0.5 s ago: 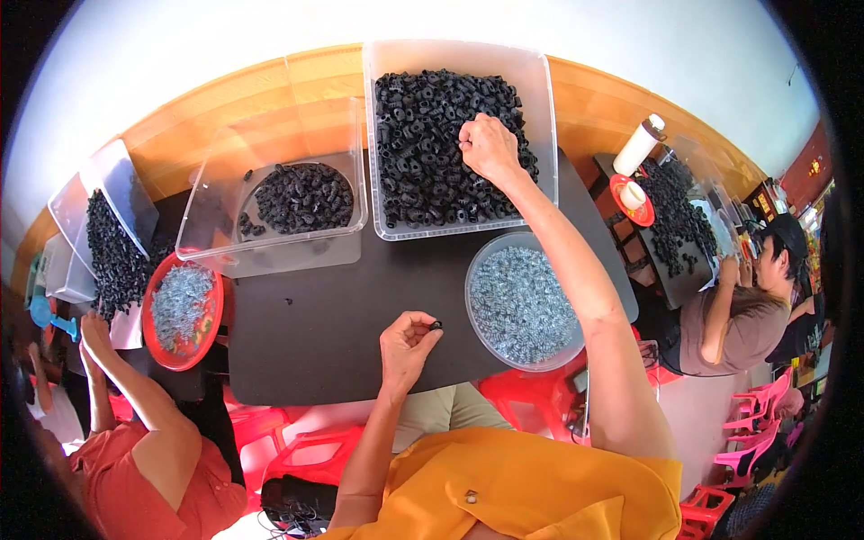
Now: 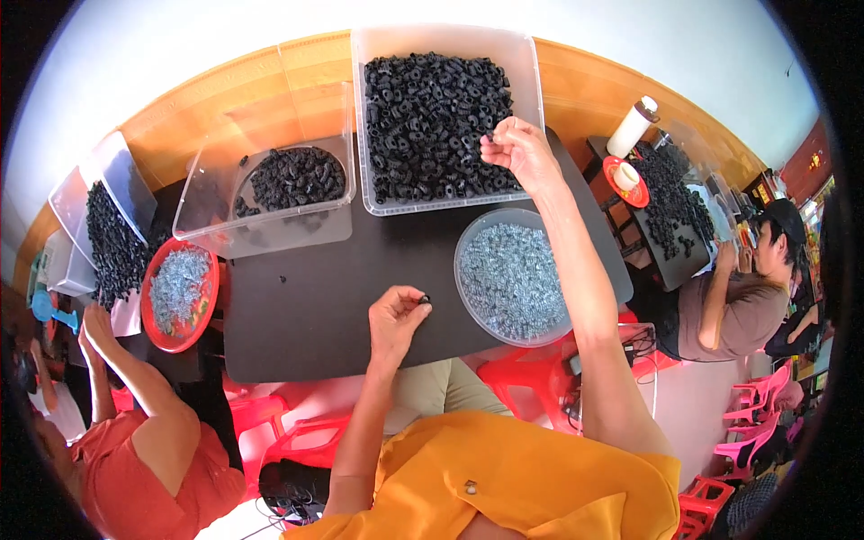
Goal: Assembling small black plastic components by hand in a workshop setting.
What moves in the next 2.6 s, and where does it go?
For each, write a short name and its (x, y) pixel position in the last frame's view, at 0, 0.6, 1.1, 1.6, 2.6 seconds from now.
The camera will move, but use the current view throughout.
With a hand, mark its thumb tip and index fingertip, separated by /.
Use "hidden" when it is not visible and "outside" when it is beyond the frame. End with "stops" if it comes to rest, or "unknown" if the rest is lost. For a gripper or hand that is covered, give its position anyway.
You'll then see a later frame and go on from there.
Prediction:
small black plastic component: (425, 300) (450, 322) (458, 327) (453, 323) (434, 299)
small black plastic component: (489, 136) (462, 320) (464, 326) (456, 321) (436, 299)
left hand: (426, 307)/(421, 297) (452, 329)/(448, 315) (457, 334)/(455, 320) (455, 325)/(452, 318) (425, 304)/(421, 297)
right hand: (498, 133)/(497, 135) (472, 317)/(463, 311) (476, 321)/(471, 315) (471, 324)/(471, 319) (462, 330)/(461, 297)

